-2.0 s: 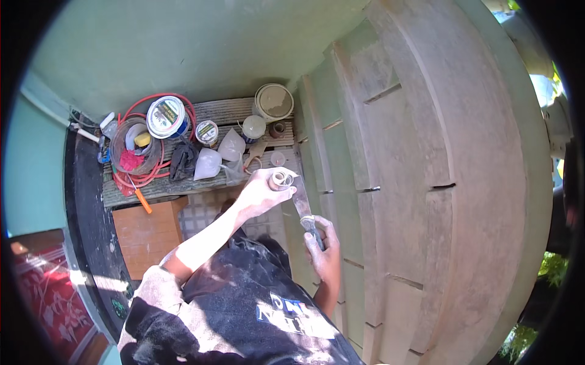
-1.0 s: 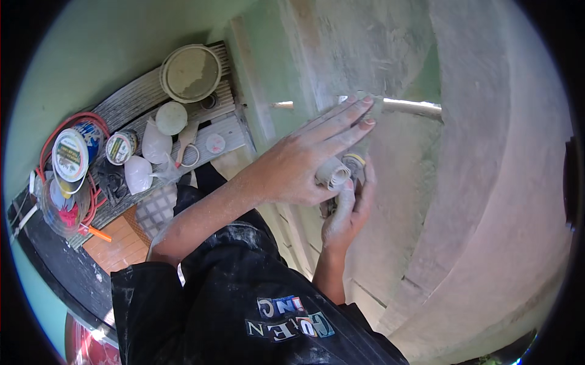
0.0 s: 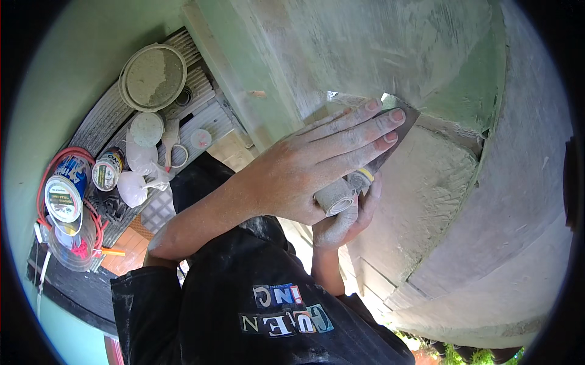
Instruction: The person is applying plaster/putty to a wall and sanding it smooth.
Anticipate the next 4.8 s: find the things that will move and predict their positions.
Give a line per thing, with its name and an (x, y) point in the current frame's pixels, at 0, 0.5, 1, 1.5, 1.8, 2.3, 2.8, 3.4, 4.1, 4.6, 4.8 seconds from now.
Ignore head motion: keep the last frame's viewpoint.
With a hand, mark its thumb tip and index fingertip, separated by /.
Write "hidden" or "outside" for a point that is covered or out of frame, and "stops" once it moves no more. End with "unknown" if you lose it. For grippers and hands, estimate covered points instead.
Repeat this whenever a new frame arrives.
putty knife with black and yellow handle: (367, 171) (361, 169) (363, 164) (365, 171) (353, 169) (354, 160) (369, 158) (376, 180) (380, 183) stops
rolled-up gray sandpaper: (335, 197) (328, 188) (325, 185) (325, 184) (314, 186) (317, 177) (338, 172) (334, 199) (347, 213) stops
left hand: (344, 198)/(392, 143) (345, 190)/(393, 137) (347, 183)/(393, 130) (340, 180)/(392, 142) (322, 178)/(379, 140) (330, 170)/(391, 131) (338, 165)/(413, 134) (341, 198)/(404, 150) (356, 206)/(407, 136) (347, 208)/(408, 142) (348, 206)/(411, 142)
right hand: (350, 197)/(370, 168) (342, 193)/(367, 167) (343, 185)/(368, 162) (344, 184)/(359, 156) (334, 181)/(351, 151) (328, 171)/(351, 148) (339, 162)/(363, 143) (357, 195)/(379, 172) (367, 204)/(386, 176) stops

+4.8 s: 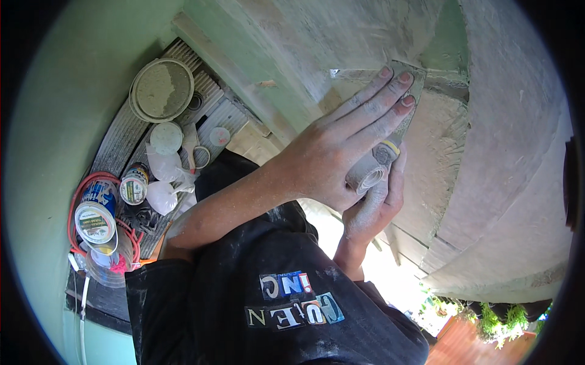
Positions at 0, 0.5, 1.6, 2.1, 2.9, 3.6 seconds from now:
putty knife with black and yellow handle: (391, 145) (398, 125) (391, 132) (384, 127) (381, 130) (380, 139)
rolled-up gray sandpaper: (366, 175) (372, 154) (369, 157) (362, 151) (358, 151) (361, 157)
left hand: (366, 169)/(409, 102) (374, 151)/(422, 77) (371, 150)/(415, 84) (358, 146)/(412, 84) (356, 149)/(409, 83) (359, 154)/(421, 96)
right hand: (380, 167)/(396, 139) (387, 155)/(399, 126) (381, 153)/(390, 121) (374, 151)/(384, 117) (376, 152)/(380, 117) (375, 159)/(379, 127)

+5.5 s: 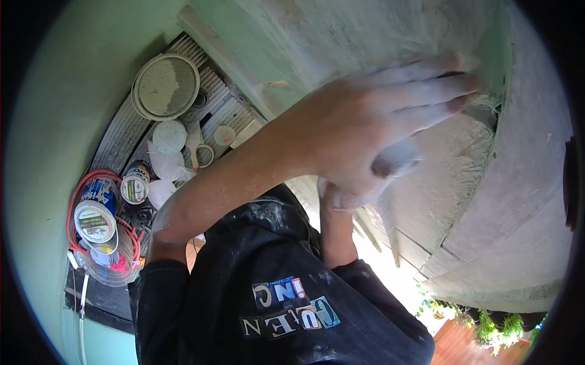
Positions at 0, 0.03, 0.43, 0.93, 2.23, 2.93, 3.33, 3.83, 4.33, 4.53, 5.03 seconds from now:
putty knife with black and yellow handle: (452, 74) (459, 69) (470, 73) (449, 86) (450, 164) (453, 160) (464, 151) (437, 146) (430, 154) (436, 150) (447, 157)
rolled-up gray sandpaper: (397, 160) (406, 157) (410, 165) (393, 168) (426, 190) (432, 190) (445, 183) (413, 176) (407, 182) (422, 185) (437, 191)
left hand: (393, 160)/(463, 110) (397, 160)/(470, 110) (392, 156)/(470, 117) (401, 164)/(460, 121) (448, 194)/(474, 122) (452, 194)/(474, 111) (454, 189)/(471, 100) (420, 183)/(451, 102) (405, 180)/(451, 105) (430, 172)/(464, 90) (422, 201)/(457, 97)
right hand: (372, 155)/(380, 130) (375, 158)/(381, 132) (372, 162)/(380, 136) (379, 165)/(385, 142) (450, 199)/(458, 159) (454, 198)/(464, 156) (441, 214)/(464, 176) (428, 194)/(423, 146) (422, 192)/(411, 145) (424, 189)/(411, 150) (426, 203)/(412, 166)

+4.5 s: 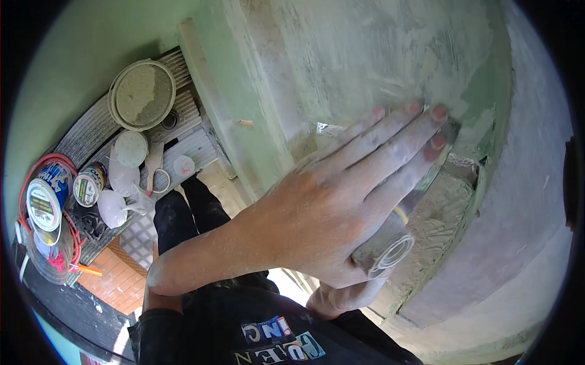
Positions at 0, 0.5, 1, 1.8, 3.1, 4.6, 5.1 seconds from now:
putty knife with black and yellow handle: (403, 212) (413, 220) (410, 226) (424, 211) (438, 214) (417, 193) (397, 211)
rolled-up gray sandpaper: (383, 249) (401, 257) (395, 263) (401, 253) (416, 247) (404, 235) (383, 246)
left hand: (394, 235)/(445, 143) (381, 267)/(434, 152) (381, 267)/(431, 157) (383, 258)/(443, 149) (405, 263)/(460, 141) (386, 233)/(450, 116) (372, 239)/(447, 125)
right hand: (384, 255)/(374, 213) (384, 269)/(373, 229) (391, 266)/(371, 223) (387, 269)/(372, 219) (408, 295)/(393, 233) (382, 253)/(362, 207) (376, 262)/(364, 220)

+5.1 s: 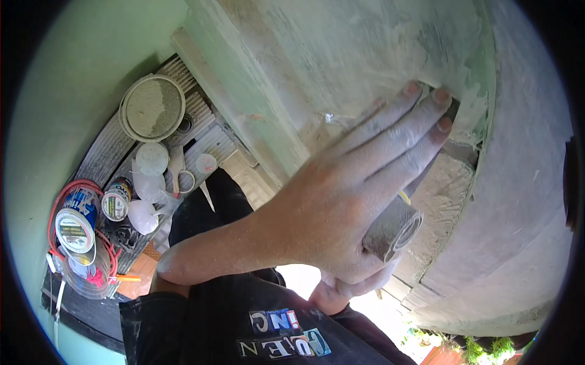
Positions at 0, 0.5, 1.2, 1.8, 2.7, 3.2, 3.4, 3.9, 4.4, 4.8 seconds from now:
putty knife with black and yellow handle: (408, 193) (452, 167) (470, 77) (460, 65) (451, 95) (463, 95) (470, 125) (463, 86) (442, 207) (447, 206)
rolled-up gray sandpaper: (393, 230) (435, 212) (439, 223) (440, 217) (405, 218) (429, 235) (413, 242) (434, 231) (412, 235) (415, 231)
left hand: (385, 221)/(446, 115) (405, 222)/(469, 94) (407, 242)/(471, 101) (409, 220)/(460, 94) (406, 226)/(461, 116) (404, 236)/(453, 126) (408, 240)/(458, 139) (419, 238)/(474, 128) (423, 226)/(466, 133) (422, 229)/(468, 126)
right hand: (393, 239)/(380, 200) (416, 226)/(401, 194) (453, 117)/(445, 110) (390, 255)/(383, 229) (377, 179)/(375, 179) (350, 221)/(348, 228) (385, 226)/(381, 234) (336, 252)/(395, 231) (416, 250)/(408, 238) (418, 253)/(407, 220)

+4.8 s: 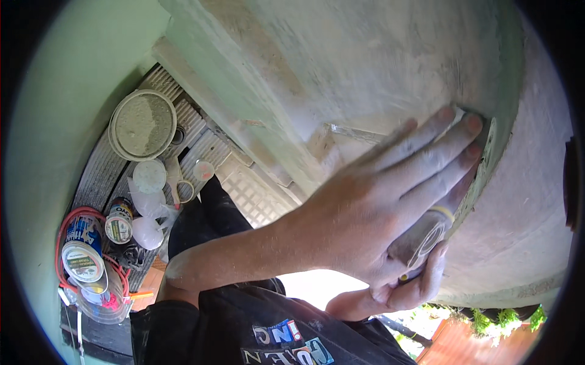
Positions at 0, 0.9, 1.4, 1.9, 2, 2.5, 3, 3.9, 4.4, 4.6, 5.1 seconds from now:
putty knife with black and yellow handle: (444, 210) (416, 211) (414, 202) (412, 191) (400, 202) (414, 189) (396, 194) (418, 198) (411, 201) (433, 116) (451, 94)
rolled-up gray sandpaper: (420, 239) (402, 246) (399, 237) (403, 231) (389, 238) (402, 225) (382, 226) (409, 241) (399, 235) (398, 245) (406, 227)
left hand: (424, 234)/(465, 151) (391, 244)/(440, 161) (386, 236)/(433, 152) (391, 226)/(449, 150) (383, 229)/(434, 157) (386, 224)/(446, 146) (377, 226)/(441, 150) (399, 245)/(457, 164) (393, 240)/(437, 159) (390, 252)/(437, 170) (396, 234)/(452, 157)
right hand: (420, 248)/(409, 218) (403, 252)/(387, 210) (405, 230)/(389, 196) (384, 221)/(374, 195) (386, 224)/(373, 195) (402, 234)/(390, 196) (401, 227)/(380, 190) (389, 230)/(374, 198) (398, 232)/(385, 203) (385, 226)/(372, 198) (395, 226)/(384, 196)

